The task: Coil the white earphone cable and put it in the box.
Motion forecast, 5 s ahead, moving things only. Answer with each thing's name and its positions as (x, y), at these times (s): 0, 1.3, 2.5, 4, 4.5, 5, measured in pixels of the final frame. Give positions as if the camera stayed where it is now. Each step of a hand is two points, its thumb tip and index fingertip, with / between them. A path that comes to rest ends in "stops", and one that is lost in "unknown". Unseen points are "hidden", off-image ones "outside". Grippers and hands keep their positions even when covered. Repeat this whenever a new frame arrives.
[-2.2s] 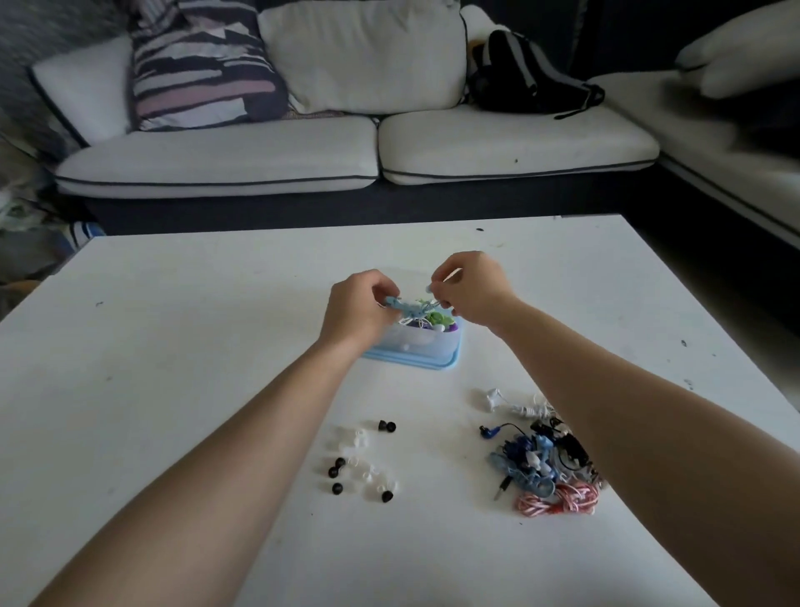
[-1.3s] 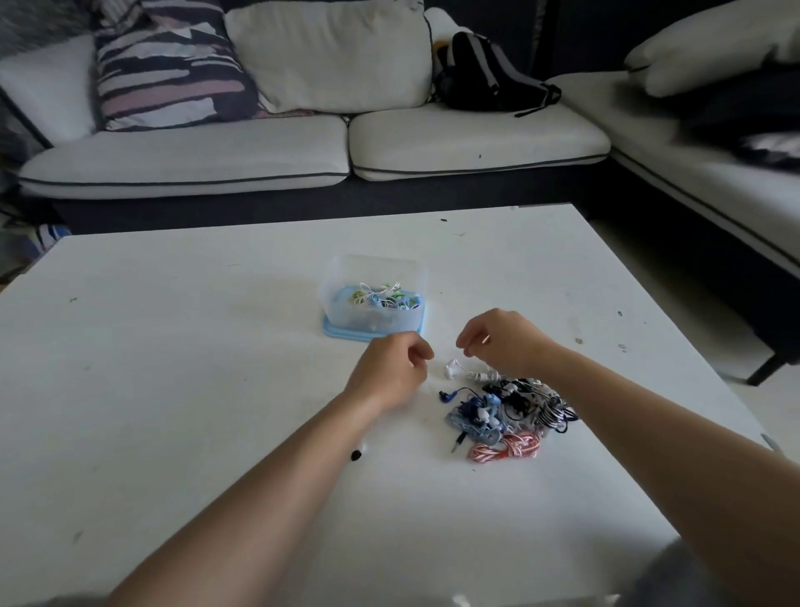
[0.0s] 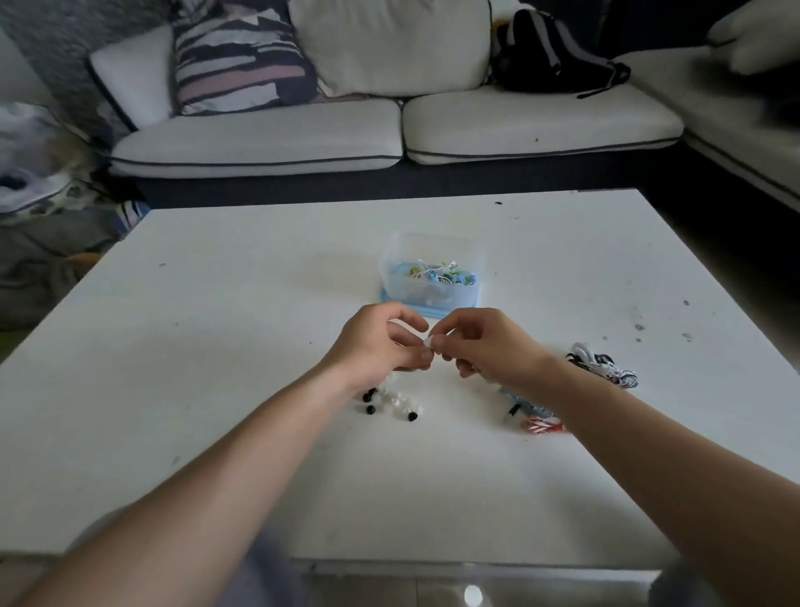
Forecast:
white earphones: (436, 343) (473, 374) (468, 365) (474, 358) (467, 366) (468, 372)
white silicone ear tip: hidden hidden (422, 336) (438, 323) hidden hidden
left hand: (430, 355)/(424, 331) (408, 372)/(414, 366) (414, 342)/(419, 330) (429, 351)/(431, 340) (436, 346)/(432, 342) (425, 339)/(428, 339)
right hand: (432, 338)/(434, 344) (439, 353)/(436, 355) (435, 335)/(431, 338) (443, 325)/(438, 326) (437, 333)/(419, 328) (428, 342)/(431, 341)

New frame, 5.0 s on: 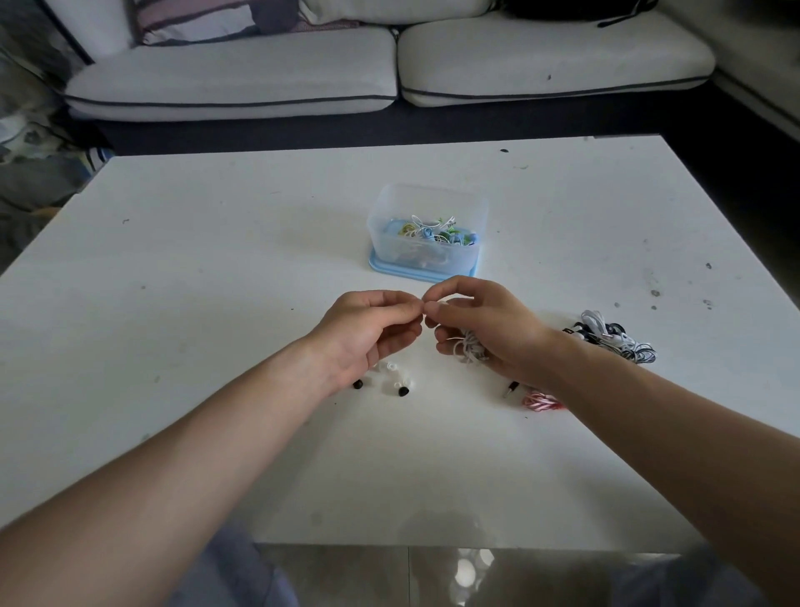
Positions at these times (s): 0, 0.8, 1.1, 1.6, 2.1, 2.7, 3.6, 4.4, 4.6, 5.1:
white earphones: (469, 347) (481, 353) (476, 348) (473, 341) (474, 341) (481, 344) (480, 338) (458, 227) (445, 207) (439, 229)
left hand: (420, 306)/(423, 307) (395, 340)/(399, 347) (415, 323)/(416, 310) (412, 316)/(416, 295) (411, 312)/(415, 297) (416, 314)/(417, 298) (448, 302)/(437, 300) (444, 244)/(429, 232) (426, 217)/(413, 199) (426, 201)/(438, 197)
right hand: (423, 310)/(427, 309) (432, 317)/(432, 323) (429, 313)/(427, 319) (431, 303)/(429, 309) (430, 303)/(428, 310) (434, 304)/(428, 311) (441, 301)/(437, 302) (471, 192)/(457, 200) (470, 172)/(455, 183) (483, 193)/(477, 209)

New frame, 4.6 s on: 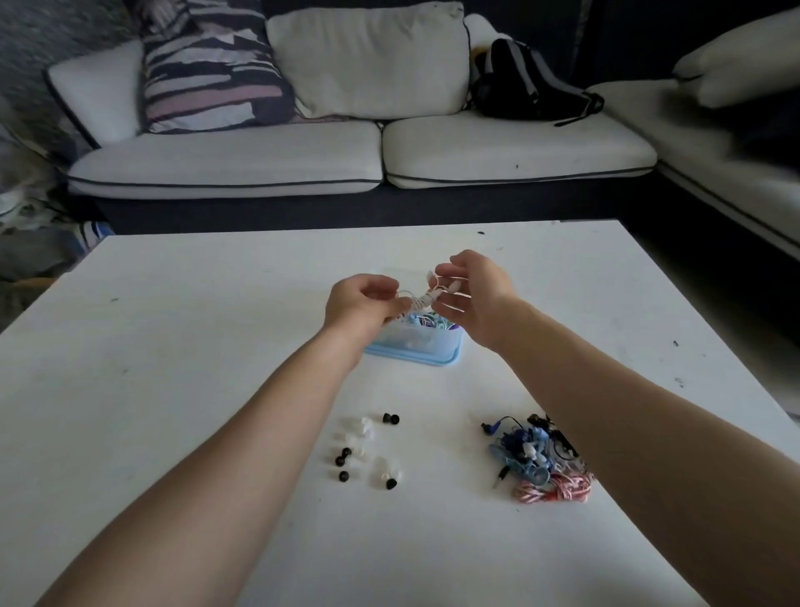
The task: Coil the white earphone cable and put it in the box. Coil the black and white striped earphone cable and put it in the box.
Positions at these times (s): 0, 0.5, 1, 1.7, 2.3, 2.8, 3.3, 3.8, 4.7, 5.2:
white earphones: (429, 297) (420, 313) stops
black and white striped earphones: (616, 449) (616, 449) (616, 449) (593, 411) (580, 374) (542, 407) (462, 470) (452, 461) stops
black earphones: hidden (558, 427) (558, 427) (548, 400) (524, 400) stops
left hand: (411, 305)/(399, 289) (411, 290)/(422, 286) (528, 402)/(536, 397) (534, 374)/(534, 371) (499, 389)/(503, 379) (465, 375)/(466, 375) (360, 438)/(374, 428) (379, 468)/(391, 455) (408, 427)/(408, 418) (417, 423)/(411, 414)
right hand: (450, 266)/(437, 275) (464, 283)/(458, 297) (570, 403)/(553, 400) (559, 364)/(549, 360) (552, 320)/(551, 310) (504, 352)/(506, 343) (444, 419)/(441, 412) (434, 422)/(428, 411) stops

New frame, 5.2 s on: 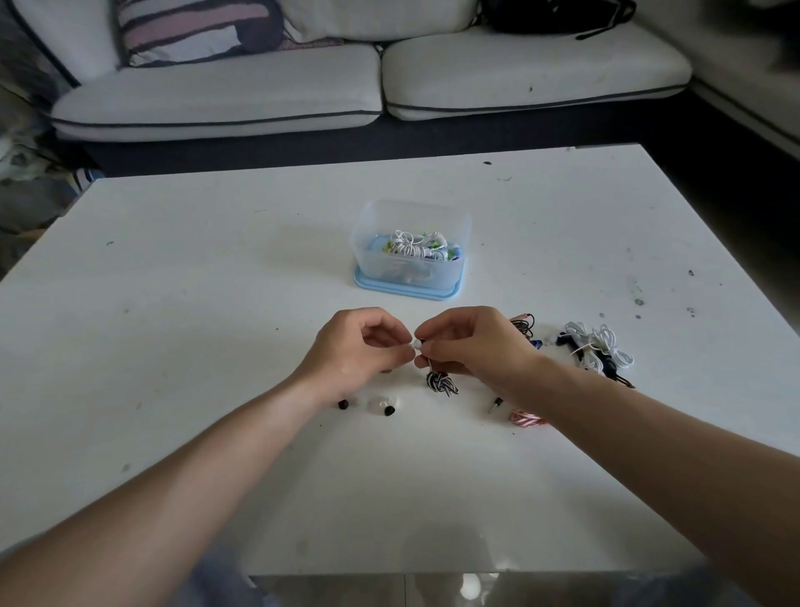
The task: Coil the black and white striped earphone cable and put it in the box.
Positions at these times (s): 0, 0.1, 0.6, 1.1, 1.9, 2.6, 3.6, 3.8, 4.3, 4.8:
white silicone ear tip: (414, 345) (416, 343) (417, 340) (416, 340) (418, 331) (419, 331) (421, 327) stops
left hand: (412, 353)/(407, 344) (414, 350)/(411, 340) (408, 344)/(413, 336) (411, 346)/(411, 337) (412, 335)/(415, 329) (414, 335)/(416, 328) (413, 332)/(420, 324) stops
right hand: (424, 353)/(421, 341) (426, 350)/(423, 339) (427, 347)/(426, 336) (426, 349)/(424, 336) (426, 340)/(424, 325) stops

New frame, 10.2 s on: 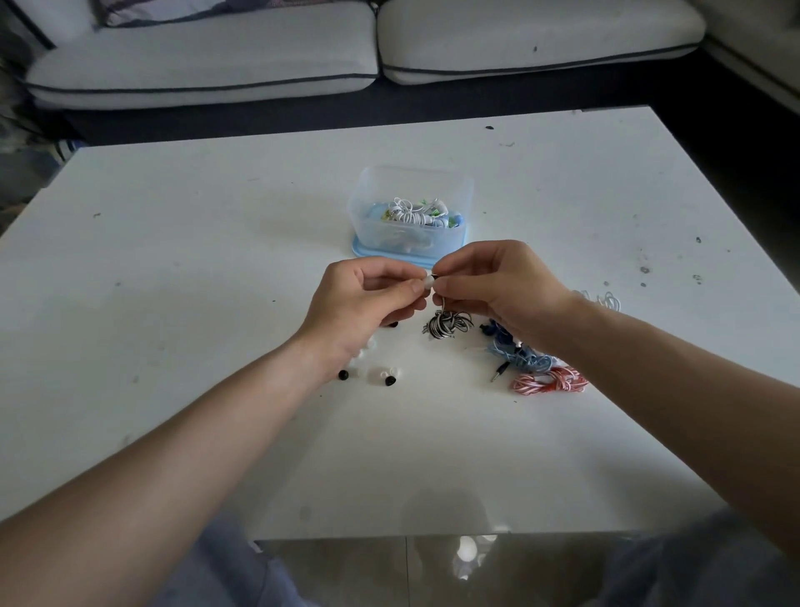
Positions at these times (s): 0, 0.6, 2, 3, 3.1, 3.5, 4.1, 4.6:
black and white striped earphones: (446, 324) (443, 331) (454, 324) (443, 314) (444, 306) (435, 302) (452, 340) (455, 342)
white silicone ear tip: (428, 282) (425, 286) (427, 292) (442, 255) (449, 245) hidden hidden hidden
left hand: (422, 285)/(424, 279) (421, 293)/(417, 281) (430, 297)/(423, 286) (413, 287)/(432, 287) (415, 291)/(440, 292) (409, 290)/(432, 285) (433, 296)/(426, 288) (386, 306)/(394, 295)
right hand: (435, 290)/(439, 277) (433, 297)/(433, 283) (435, 296)/(433, 283) (445, 266)/(442, 255) (452, 254)/(450, 245) (458, 259)/(450, 238) (454, 297)/(440, 297) (431, 295)/(433, 295)

